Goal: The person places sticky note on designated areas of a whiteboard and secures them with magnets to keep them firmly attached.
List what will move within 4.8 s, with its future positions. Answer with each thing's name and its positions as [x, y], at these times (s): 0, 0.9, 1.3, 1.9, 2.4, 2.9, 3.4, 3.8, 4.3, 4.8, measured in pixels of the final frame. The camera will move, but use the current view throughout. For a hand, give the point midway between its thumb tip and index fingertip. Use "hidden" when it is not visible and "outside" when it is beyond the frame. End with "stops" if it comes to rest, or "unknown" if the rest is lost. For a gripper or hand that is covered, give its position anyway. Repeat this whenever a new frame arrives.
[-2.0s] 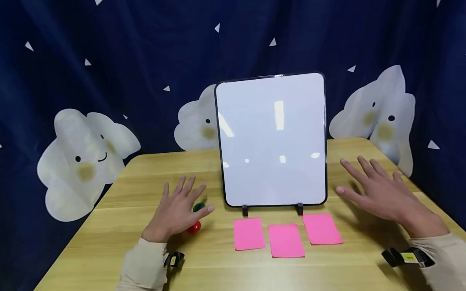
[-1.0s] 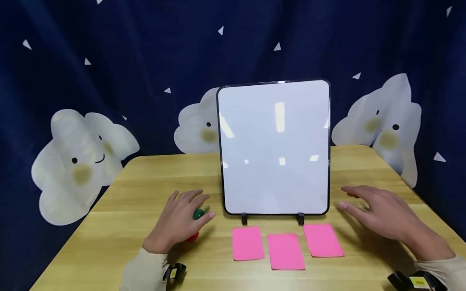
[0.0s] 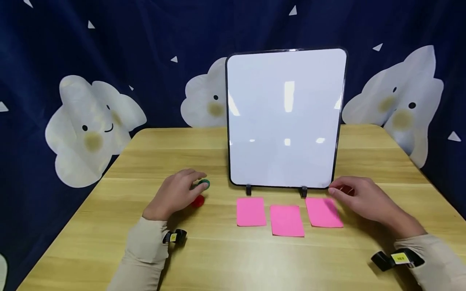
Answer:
pink sticky note: [323, 213] [323, 213] [323, 211] [323, 210] [325, 209] [326, 209] [327, 211] [326, 208] [323, 203] [321, 194]
round red magnet: [198, 201] [198, 201] [198, 201] [198, 201] [197, 202] [197, 202] [198, 199] [200, 193] [202, 189] [206, 186]
left hand: [205, 183] [203, 196] [204, 199] [202, 203] [200, 204] [200, 203] [200, 202] [202, 198] [203, 194] [207, 190]
right hand: [328, 191] [325, 203] [327, 204] [327, 203] [329, 201] [328, 199] [328, 200] [328, 197] [327, 191] [326, 184]

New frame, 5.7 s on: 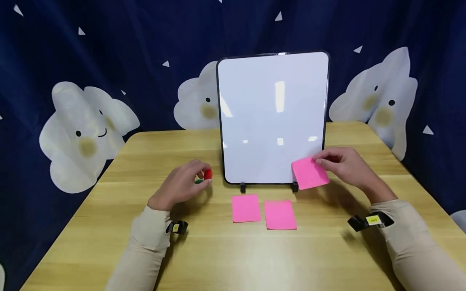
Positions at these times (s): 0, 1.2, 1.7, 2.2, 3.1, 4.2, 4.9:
pink sticky note: [310, 173] [309, 146] [309, 138] [310, 132] [308, 130] stops
round red magnet: [208, 174] [214, 166] [218, 162] [225, 159] [236, 148] [260, 138] [272, 133]
left hand: [208, 179] [215, 170] [218, 167] [227, 162] [238, 151] [262, 140] [276, 134]
right hand: [314, 162] [317, 136] [319, 128] [321, 122] [318, 123] [317, 124] [316, 126]

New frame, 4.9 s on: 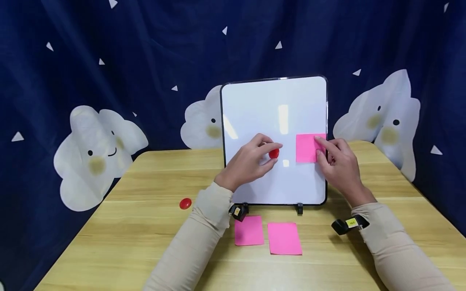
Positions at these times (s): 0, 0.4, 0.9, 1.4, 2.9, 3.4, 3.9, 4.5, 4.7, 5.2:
round red magnet: [274, 153] [281, 149] [287, 145] [302, 141] [311, 135] stops
left hand: [278, 154] [283, 150] [290, 146] [301, 147] [311, 136] [313, 137] [312, 137] [304, 141] [299, 143] [284, 156]

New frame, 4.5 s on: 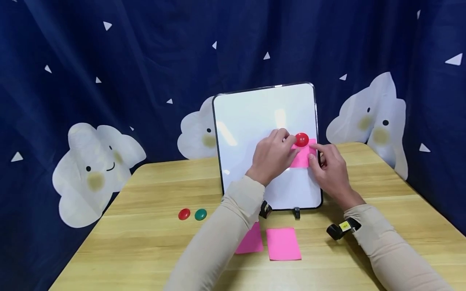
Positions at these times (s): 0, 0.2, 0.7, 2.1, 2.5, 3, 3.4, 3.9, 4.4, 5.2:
pink sticky note: [283, 244] [283, 244] [283, 244] [283, 244] [283, 244] [283, 244] [283, 244] [283, 243] [282, 242] [278, 233]
left hand: [295, 146] [291, 148] [277, 162] [240, 213] [228, 214] [212, 210] [204, 209] [200, 215] stops
right hand: [311, 151] [313, 150] [316, 149] [281, 189] [276, 210] [280, 227] [284, 234] [286, 236] [284, 235] [282, 225]

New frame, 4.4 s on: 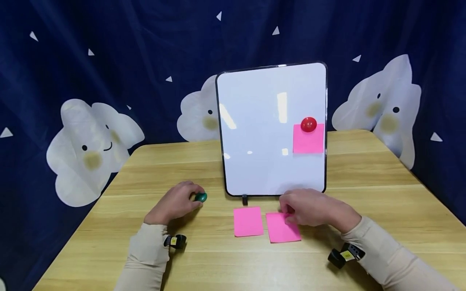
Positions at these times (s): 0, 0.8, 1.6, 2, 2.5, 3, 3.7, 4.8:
pink sticky note: [283, 227] [280, 218] [278, 210] [278, 207] [277, 202] [276, 199] [278, 192] [271, 180]
round green magnet: [201, 197] [201, 197] [203, 197] [205, 197] [205, 197] [205, 197] [205, 195] [205, 187]
left hand: [201, 200] [201, 199] [203, 199] [205, 199] [205, 199] [206, 199] [208, 195] [208, 187]
right hand: [286, 220] [284, 210] [284, 204] [283, 203] [281, 200] [280, 196] [283, 188] [278, 175]

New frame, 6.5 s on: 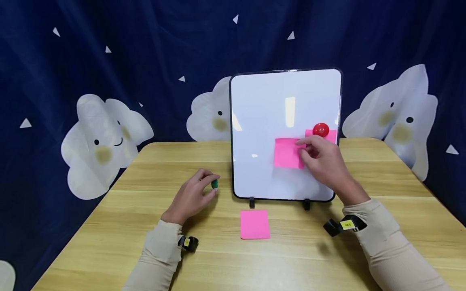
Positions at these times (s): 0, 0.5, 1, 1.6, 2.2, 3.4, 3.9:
pink sticky note: [289, 154] [291, 148] [290, 147] stops
round green magnet: [215, 184] [215, 184] [216, 183] [217, 182] [230, 176] [256, 154] [266, 149]
left hand: [217, 184] [217, 184] [217, 183] [219, 183] [231, 177] [258, 155] [267, 151]

